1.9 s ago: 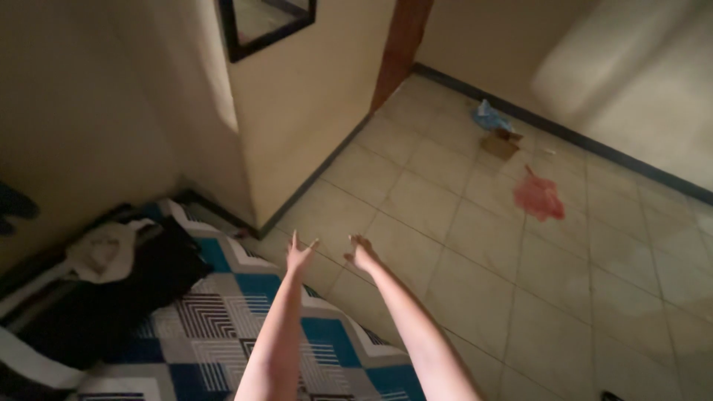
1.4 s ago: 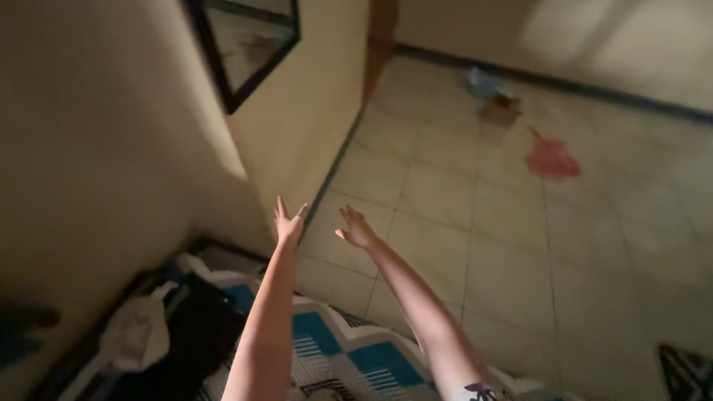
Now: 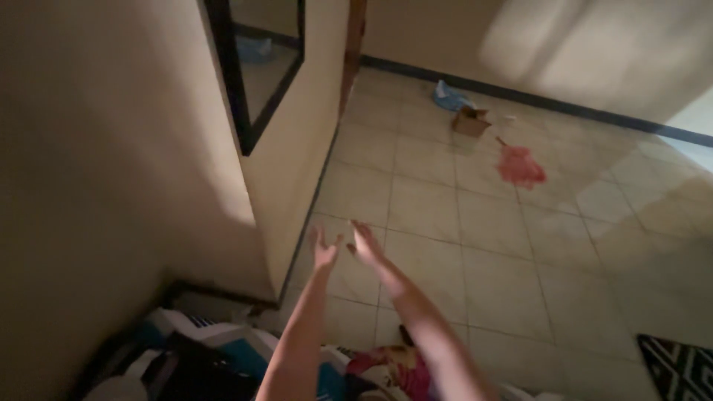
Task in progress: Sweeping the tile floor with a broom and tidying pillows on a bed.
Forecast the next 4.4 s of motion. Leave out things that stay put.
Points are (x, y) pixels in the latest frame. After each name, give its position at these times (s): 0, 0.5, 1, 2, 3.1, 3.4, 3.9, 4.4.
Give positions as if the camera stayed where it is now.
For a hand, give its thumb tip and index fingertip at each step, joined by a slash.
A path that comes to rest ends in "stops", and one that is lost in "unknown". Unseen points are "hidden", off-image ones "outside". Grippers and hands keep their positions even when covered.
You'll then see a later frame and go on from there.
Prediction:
left hand: (345, 230)/(320, 215) (368, 226)/(341, 215) (412, 198)/(383, 189) (552, 134)/(522, 124) outside/(709, 210) outside outside outside
right hand: (347, 243)/(351, 217) (374, 245)/(378, 221) (402, 210)/(406, 190) (536, 176)/(556, 166) outside outside outside outside

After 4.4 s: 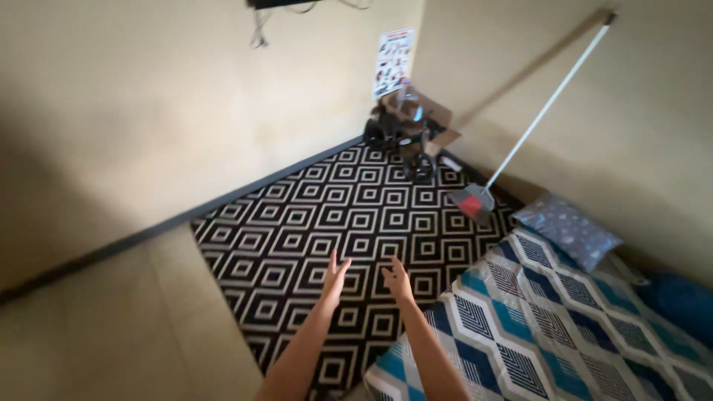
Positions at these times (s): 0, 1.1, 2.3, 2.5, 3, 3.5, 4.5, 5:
white-handled broom with red and gray bristles: (535, 123) (535, 123) (535, 123) (535, 123) (547, 119) (538, 129) (507, 146) (522, 145)
left hand: (352, 256)/(335, 245) (434, 164)/(429, 162) (498, 116)/(495, 117) (515, 109)/(516, 113) (553, 99)/(551, 98) (551, 110)/(551, 109) (513, 145)/(511, 146) (526, 147)/(520, 152)
right hand: (382, 268)/(392, 254) (445, 196)/(456, 192) (512, 149)/(523, 150) (527, 135)/(536, 136) (542, 117)/(551, 115) (537, 120)/(536, 121) (509, 121)/(512, 123) (537, 110)/(536, 114)

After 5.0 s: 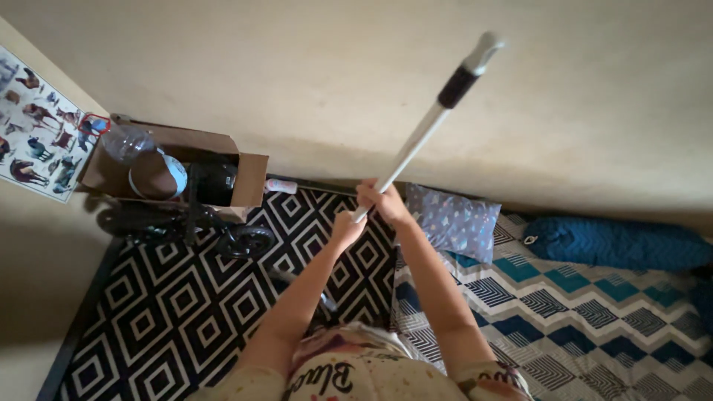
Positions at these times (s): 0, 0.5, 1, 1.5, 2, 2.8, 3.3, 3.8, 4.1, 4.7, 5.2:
white-handled broom with red and gray bristles: (359, 214) (412, 214) (406, 210) (361, 237) (302, 257) (244, 380) (231, 262) (193, 305) (166, 305) (94, 278) (35, 361)
left hand: (367, 213)/(362, 220) (422, 206)/(415, 199) (410, 206)/(405, 199) (365, 237)/(359, 242) (311, 248)/(306, 253) (244, 368)/(246, 378) (238, 246)/(240, 256) (201, 286)/(205, 303) (173, 290)/(175, 294) (94, 259)/(104, 261) (49, 348)/(49, 346)
right hand: (358, 186)/(362, 197) (402, 209)/(407, 211) (410, 208)/(415, 212) (356, 245)/(360, 246) (295, 254)/(297, 256) (233, 390)/(240, 388) (187, 266)/(194, 266) (165, 305)/(177, 304) (131, 281)/(139, 279) (36, 282)/(48, 277) outside

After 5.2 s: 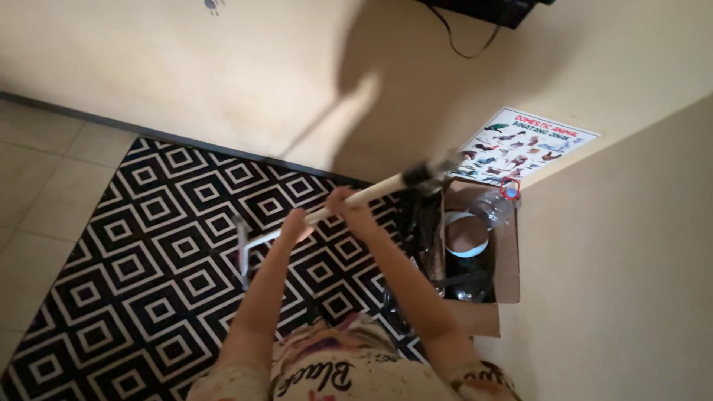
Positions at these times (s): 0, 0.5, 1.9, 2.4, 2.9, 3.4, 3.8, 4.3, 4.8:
white-handled broom with red and gray bristles: (309, 219) (352, 176) (249, 181) (143, 186) (186, 160) (126, 151) (86, 101) (61, 189) (154, 280)
left hand: (317, 220)/(317, 217) (362, 173)/(361, 163) (260, 173)/(259, 178) (160, 182)/(157, 181) (198, 153)/(201, 161) (140, 151)/(136, 151) (103, 95)/(109, 110) (65, 186)/(79, 193) (158, 271)/(162, 279)
right hand: (329, 203)/(333, 207) (339, 159)/(341, 158) (216, 164)/(229, 166) (129, 137)/(144, 148) (129, 131)/(151, 138) (103, 125)/(118, 130) outside/(20, 50) outside/(20, 165) (42, 258)/(66, 252)

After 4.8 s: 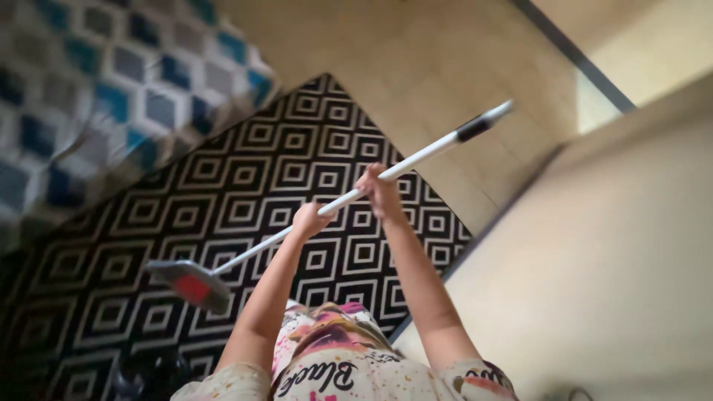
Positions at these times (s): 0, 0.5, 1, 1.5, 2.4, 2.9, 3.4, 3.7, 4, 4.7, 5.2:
white-handled broom with red and gray bristles: (323, 212) (320, 209) (295, 184) (243, 200) (166, 220) (264, 142) (234, 190) (283, 184) (355, 150) (324, 202) (377, 131)
left hand: (335, 215)/(329, 213) (329, 204)/(331, 202) (306, 188)/(308, 186) (256, 202)/(257, 199) (179, 226)/(176, 223) (283, 149)/(284, 148) (251, 203)/(249, 201) (294, 192)/(295, 191) (363, 160)/(365, 160) (329, 208)/(320, 213) (385, 131)/(379, 140)
right hand: (371, 166)/(370, 178) (331, 186)/(335, 195) (335, 142)/(343, 147) (258, 171)/(259, 177) (198, 183)/(196, 189) (274, 114)/(274, 125) (264, 136)/(264, 149) (306, 144)/(306, 153) (385, 121)/(385, 132) (344, 156)/(345, 166) (408, 104)/(413, 114)

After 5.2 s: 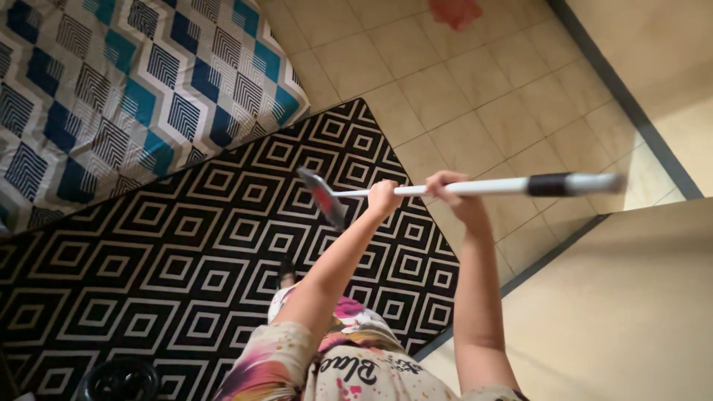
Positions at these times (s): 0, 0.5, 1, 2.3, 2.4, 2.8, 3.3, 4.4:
white-handled broom with red and gray bristles: (394, 192) (273, 198) (350, 137) (424, 127) (440, 125) (360, 160) (444, 115) (394, 52)
left hand: (405, 185)/(398, 192) (278, 203)/(275, 202) (360, 145)/(363, 144) (423, 139)/(421, 139) (437, 139)/(434, 141) (359, 169)/(354, 171) (444, 125)/(441, 127) (399, 63)/(398, 64)
right hand: (428, 184)/(431, 194) (307, 168)/(305, 176) (373, 120)/(371, 126) (474, 107)/(471, 114) (512, 96)/(509, 107) (402, 113)/(400, 121) (480, 90)/(482, 102) (401, 20)/(405, 35)

